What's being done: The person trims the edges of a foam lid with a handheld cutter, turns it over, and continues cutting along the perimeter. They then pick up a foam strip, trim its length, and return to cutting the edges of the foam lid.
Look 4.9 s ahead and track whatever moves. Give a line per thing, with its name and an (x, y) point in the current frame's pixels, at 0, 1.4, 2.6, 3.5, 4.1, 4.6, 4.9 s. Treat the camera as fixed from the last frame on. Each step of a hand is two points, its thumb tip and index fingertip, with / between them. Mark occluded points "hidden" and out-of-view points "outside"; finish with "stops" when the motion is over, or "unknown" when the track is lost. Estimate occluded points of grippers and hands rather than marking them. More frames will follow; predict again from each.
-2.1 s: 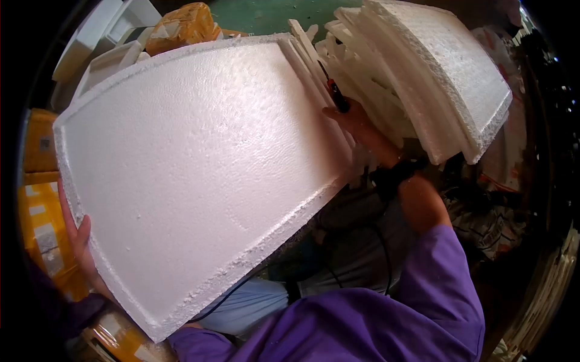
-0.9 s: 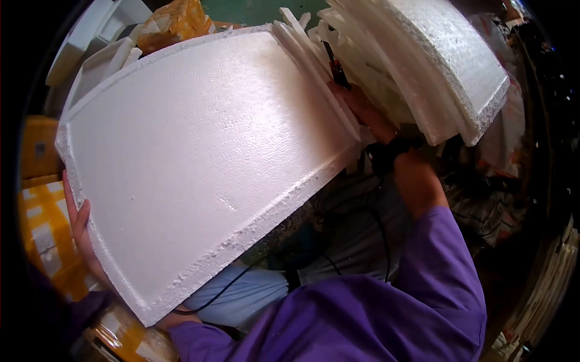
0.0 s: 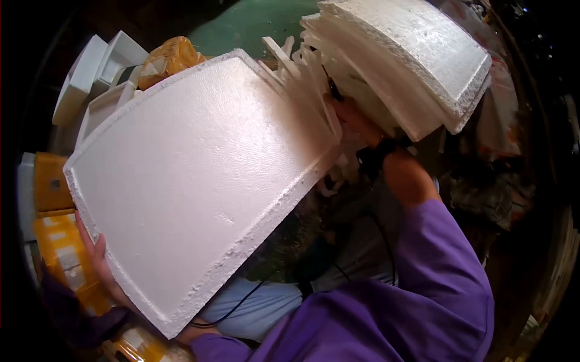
trimmed white foam panel: (199, 181) (420, 14) (423, 21) stops
white rimmed foam lid with a crack: (104, 107) (104, 107) (87, 144) (94, 111) (100, 102) (80, 127) (112, 174)
black and red utility knife: (333, 87) hidden (279, 136) (278, 139) (277, 142) (285, 128) (294, 111)
left hand: (96, 239)/(83, 211) outside (97, 178)/(93, 197) (96, 163)/(98, 165) (108, 115)/(114, 121) (84, 181)/(80, 175) (147, 318)/(97, 291)
right hand: (327, 91)/(327, 103) (310, 168)/(310, 155) (297, 145)/(298, 138) (298, 146)/(300, 140) (297, 148)/(297, 142) (305, 139)/(306, 135) (301, 125)/(307, 124)

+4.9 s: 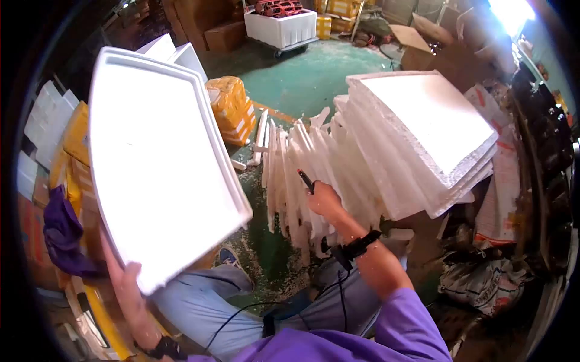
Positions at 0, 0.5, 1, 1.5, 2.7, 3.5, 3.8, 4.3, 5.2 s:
white rimmed foam lid with a crack: (163, 163) (210, 214) (217, 218) (215, 201) (216, 201) (213, 200) (212, 201) (211, 203) (213, 209)
black and red utility knife: (306, 180) (287, 199) (280, 211) (242, 188) (238, 185) (238, 190) (241, 202) (243, 211) (249, 228)
left hand: (135, 264)/(105, 225) (217, 285)/(196, 251) (234, 266)/(210, 249) (213, 208)/(199, 182) (209, 211)/(201, 185) stops
right hand: (308, 193)/(314, 194) (285, 209)/(296, 217) (278, 214)/(287, 224) (244, 184)/(241, 195) (237, 184)/(239, 193) (238, 190)/(238, 201) (240, 201)/(242, 212) (242, 209)/(243, 222) (248, 228)/(252, 241)

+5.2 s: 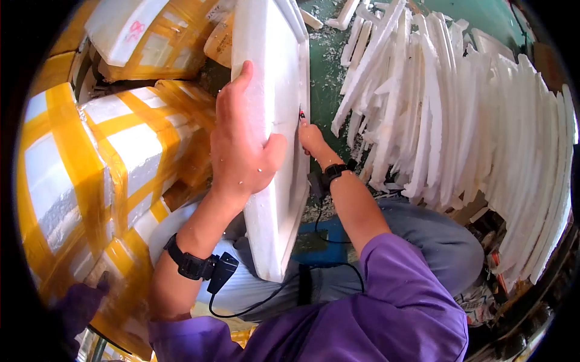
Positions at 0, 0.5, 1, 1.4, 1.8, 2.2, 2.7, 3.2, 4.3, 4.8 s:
white rimmed foam lid with a crack: (276, 122) (282, 129) (287, 143) (285, 153) (287, 162) (284, 174) (280, 179) (283, 188) (300, 187) (286, 178)
black and red utility knife: (302, 119) (304, 138) (303, 145) (302, 152) (303, 170) (304, 175) (305, 180) (306, 189) (313, 199) (337, 178)
left hand: (270, 127)/(250, 64) (272, 127)/(252, 68) (276, 128)/(254, 68) (268, 128)/(245, 70) (272, 127)/(250, 71) (269, 129)/(244, 70) (264, 126)/(238, 72) (268, 128)/(242, 74) (281, 127)/(265, 68) (271, 128)/(243, 66)
right hand: (302, 118)/(301, 137) (302, 137)/(301, 155) (302, 147)/(301, 166) (301, 154)/(302, 171) (302, 172)/(304, 188) (304, 176)/(305, 193) (304, 181)/(304, 197) (307, 187)/(312, 206) (313, 201)/(319, 212) (334, 196)/(347, 193)

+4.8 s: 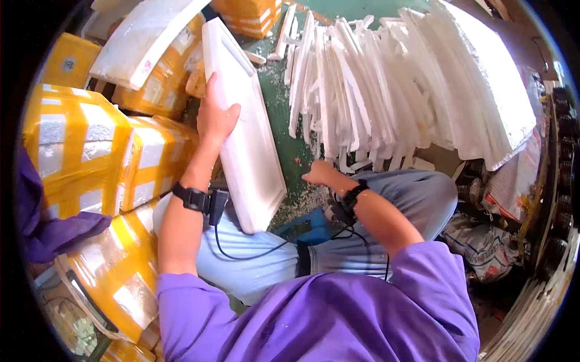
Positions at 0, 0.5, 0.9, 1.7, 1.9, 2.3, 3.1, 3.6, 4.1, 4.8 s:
white rimmed foam lid with a crack: (246, 136) (250, 115) (263, 109) (257, 104) (260, 103) (282, 74) (275, 71) (252, 68) (237, 76) (148, 96)
black and red utility knife: (300, 163) (362, 94) (361, 90) (364, 90) (359, 91) (389, 59) (396, 50) (369, 73) (402, 67) (283, 131)
long white foam strip: hidden (334, 96) (346, 94) (349, 97) (345, 90) (373, 99) (375, 77) (348, 57) (378, 60) (362, 74)
left hand: (232, 103)/(214, 73) (160, 97)/(153, 74) (164, 91)/(163, 73) (158, 94)/(162, 74) (161, 92)/(159, 70) (174, 90)/(166, 56) (169, 84)/(165, 50) (151, 84)/(141, 59) (143, 90)/(132, 66) (208, 190)/(125, 200)
right hand: (301, 178)/(313, 175) (345, 111)/(363, 112) (345, 106)/(358, 110) (349, 105)/(351, 109) (346, 106)/(351, 109) (366, 64)/(377, 73) (382, 55)/(375, 63) (360, 82)/(358, 87) (392, 74)/(402, 83) (264, 142)/(277, 145)

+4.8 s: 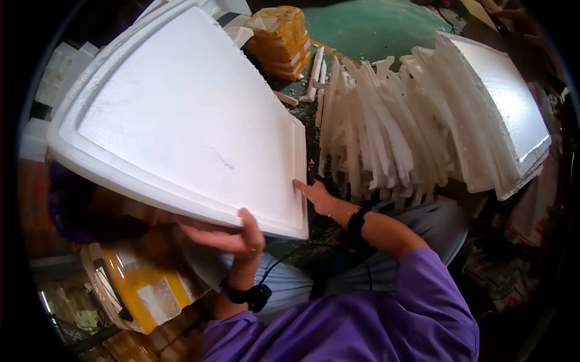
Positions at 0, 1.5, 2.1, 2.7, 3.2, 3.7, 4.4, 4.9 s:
white rimmed foam lid with a crack: (195, 131) (254, 128) (252, 137) (256, 143) (261, 149) (265, 151) (266, 156) (267, 157)
black and red utility knife: (311, 170) (297, 141) (303, 165) (305, 175) (305, 180) (308, 189) (310, 199) (312, 209)
left hand: (243, 212)/(176, 210) (255, 175)/(235, 128) (243, 178)/(228, 132) (248, 176)/(232, 128) (253, 173)/(237, 125) stops
right hand: (294, 180)/(306, 183) (298, 141)/(299, 150) (302, 164)/(301, 178) (304, 173)/(306, 185) (306, 181)/(308, 195) (309, 191)/(308, 205) (312, 200)/(312, 211) (310, 215)/(317, 220)

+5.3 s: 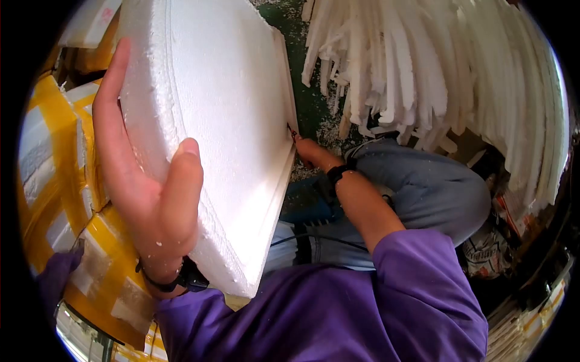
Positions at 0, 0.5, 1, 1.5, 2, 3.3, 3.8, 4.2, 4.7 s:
white rimmed foam lid with a crack: (217, 122) (224, 123) (235, 122) (260, 118) (253, 145) hidden outside outside (231, 24)
black and red utility knife: (295, 135) (297, 140) (296, 140) (299, 149) (311, 160) (455, 31) (482, 38) (477, 43) (498, 57)
short white foam strip: hidden hidden hidden hidden hidden outside outside (451, 6) (474, 21)
left hand: (188, 148)/(127, 45) (195, 141)/(140, 29) (199, 142)/(155, 17) (219, 136)/(168, 9) (207, 131)/(157, 3) unknown
right hand: (296, 134)/(298, 154) (299, 141)/(303, 156) (297, 143)/(304, 155) (298, 153)/(306, 161) (308, 156)/(317, 168) (429, 41)/(441, 36) (453, 45)/(470, 57) (458, 52)/(458, 57) (493, 82)/(478, 68)

